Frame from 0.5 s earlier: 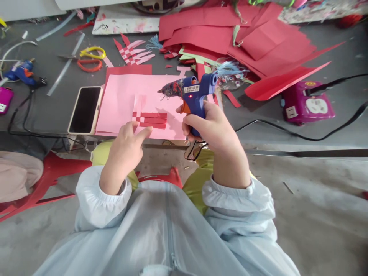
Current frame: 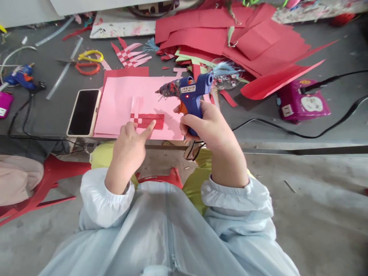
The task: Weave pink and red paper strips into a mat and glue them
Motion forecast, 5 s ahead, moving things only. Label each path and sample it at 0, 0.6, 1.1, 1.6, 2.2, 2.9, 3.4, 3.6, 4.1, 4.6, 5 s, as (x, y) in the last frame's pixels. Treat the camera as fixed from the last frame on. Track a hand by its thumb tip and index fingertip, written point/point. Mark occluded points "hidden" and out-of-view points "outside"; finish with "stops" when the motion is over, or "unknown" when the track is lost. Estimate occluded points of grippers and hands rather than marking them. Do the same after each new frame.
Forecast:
blue hot glue gun: (190, 95) (190, 91) (188, 92) (190, 92) (163, 112) (164, 114) (164, 114) (166, 114) (164, 114) (179, 98) (186, 91)
left hand: (137, 140)/(151, 122) (139, 128)/(144, 122) (140, 129)/(145, 122) (135, 129)/(140, 116) (132, 131)/(139, 116) (133, 132)/(139, 117) (133, 132)/(138, 116) (133, 132)/(139, 117) (134, 132)/(138, 116) (132, 133)/(138, 115) (134, 131)/(141, 118)
right hand: (182, 123)/(178, 113) (183, 120)/(177, 110) (181, 120)/(175, 111) (182, 120)/(177, 111) (164, 134)/(168, 132) (159, 130)/(170, 137) (161, 131)/(170, 135) (163, 132)/(169, 134) (162, 131)/(171, 135) (168, 119)/(174, 118) (175, 114)/(176, 110)

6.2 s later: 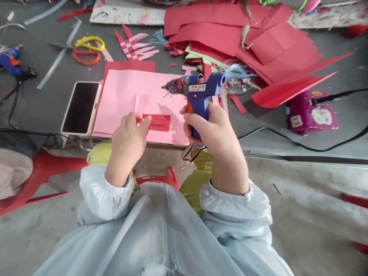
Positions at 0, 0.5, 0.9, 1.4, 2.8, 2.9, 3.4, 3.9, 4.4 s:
blue hot glue gun: (198, 94) (197, 94) (196, 93) (195, 93) (202, 87) (204, 87) (207, 85) (208, 86) (212, 83)
left hand: (141, 130)/(148, 120) (142, 133)/(152, 118) (141, 130)/(144, 116) (141, 130)/(145, 116) (138, 131)/(144, 113) (139, 131)/(144, 113) (142, 139)/(154, 110) (142, 140)/(154, 112) (146, 138)/(160, 112)
right hand: (184, 120)/(184, 114) (185, 121)/(184, 114) (183, 120)/(182, 113) (184, 120)/(183, 113) (188, 117)/(187, 108) (190, 117)/(188, 108) (191, 115)/(191, 109) (193, 117)/(191, 109) (194, 116)/(193, 107)

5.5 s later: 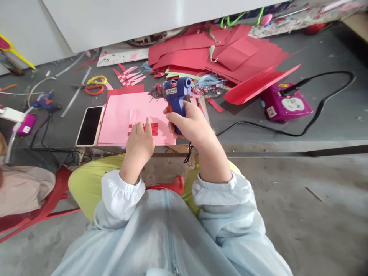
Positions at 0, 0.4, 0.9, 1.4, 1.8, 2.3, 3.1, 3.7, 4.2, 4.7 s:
blue hot glue gun: (174, 95) (176, 94) (177, 95) (178, 94) (177, 94) (177, 94) (179, 92) (172, 92) (172, 89) (170, 87)
left hand: (149, 137)/(148, 120) (149, 138)/(158, 124) (150, 140)/(158, 124) (149, 141)/(159, 124) (148, 142)/(160, 128) (150, 142)/(160, 124) (138, 134)/(127, 121) (133, 135)/(126, 112) (133, 131)/(128, 116) unknown
right hand: (169, 119)/(167, 114) (169, 118)/(168, 114) (170, 118)/(168, 113) (170, 118)/(168, 113) (170, 118)/(168, 114) (171, 118)/(168, 114) (171, 118)/(169, 111) (167, 117)/(163, 111) (165, 114)/(163, 108) (163, 113)/(161, 106)

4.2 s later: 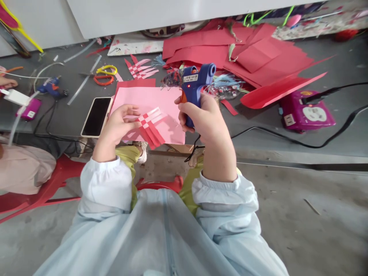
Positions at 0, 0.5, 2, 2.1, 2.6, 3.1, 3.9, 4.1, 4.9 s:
woven pink and red paper strip mat: (149, 125) hidden (149, 118) (149, 118) (148, 117) (148, 117) (156, 116) (155, 116) (149, 118)
right hand: (180, 110)/(178, 103) (178, 108)/(177, 101) (175, 109)/(175, 104) (175, 109)/(175, 105) (177, 110)/(176, 107) (178, 109)/(178, 107) (181, 102)/(180, 99) (180, 102)/(179, 99) (178, 105)/(178, 101)

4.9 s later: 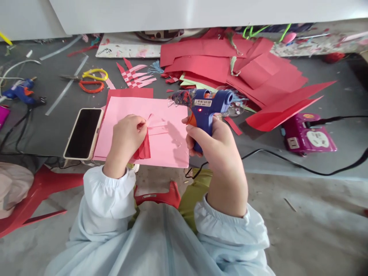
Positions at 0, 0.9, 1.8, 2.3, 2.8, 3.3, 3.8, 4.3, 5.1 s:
blue hot glue gun: (204, 108) (170, 130) (168, 132) (168, 131) (188, 121) (192, 117) (191, 117) (191, 117) (199, 114)
left hand: (143, 126)/(144, 130) (138, 128)/(140, 130) (138, 128)/(140, 130) (138, 128)/(140, 131) (135, 120)/(141, 130) (142, 132)/(142, 131) (143, 133)/(142, 132) (147, 130)/(142, 131) (136, 126)/(140, 124)
right hand: (186, 130)/(185, 124) (169, 149)/(177, 155) (166, 148)/(176, 158) (167, 149)/(176, 155) (179, 140)/(185, 142) (181, 136)/(189, 142) (182, 137)/(185, 139) (182, 138)/(183, 136) (189, 133)/(188, 129)

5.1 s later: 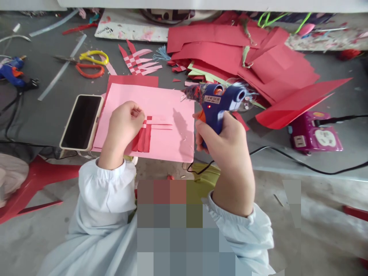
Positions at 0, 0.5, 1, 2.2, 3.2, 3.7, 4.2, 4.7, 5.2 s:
blue hot glue gun: (213, 103) (210, 114) (189, 123) (193, 133) stops
woven pink and red paper strip mat: (147, 129) (146, 128) (136, 108) (162, 125) (170, 126) (168, 129) (168, 129) (168, 128) (141, 106)
left hand: (139, 117)/(142, 115) (143, 127)/(145, 119) (131, 111)/(124, 93) (151, 108)/(150, 111) (166, 116)/(159, 117) (165, 118)/(159, 117) (165, 119)/(158, 118) (168, 122)/(157, 119) (135, 95)/(128, 96)
right hand: (197, 126)/(196, 121) (204, 127)/(207, 118) (190, 130)/(200, 126) (160, 79)/(185, 104) (158, 111)/(173, 113) (202, 76)/(196, 106) (168, 105)/(180, 112) (224, 72)/(214, 93) (191, 125)/(199, 135)

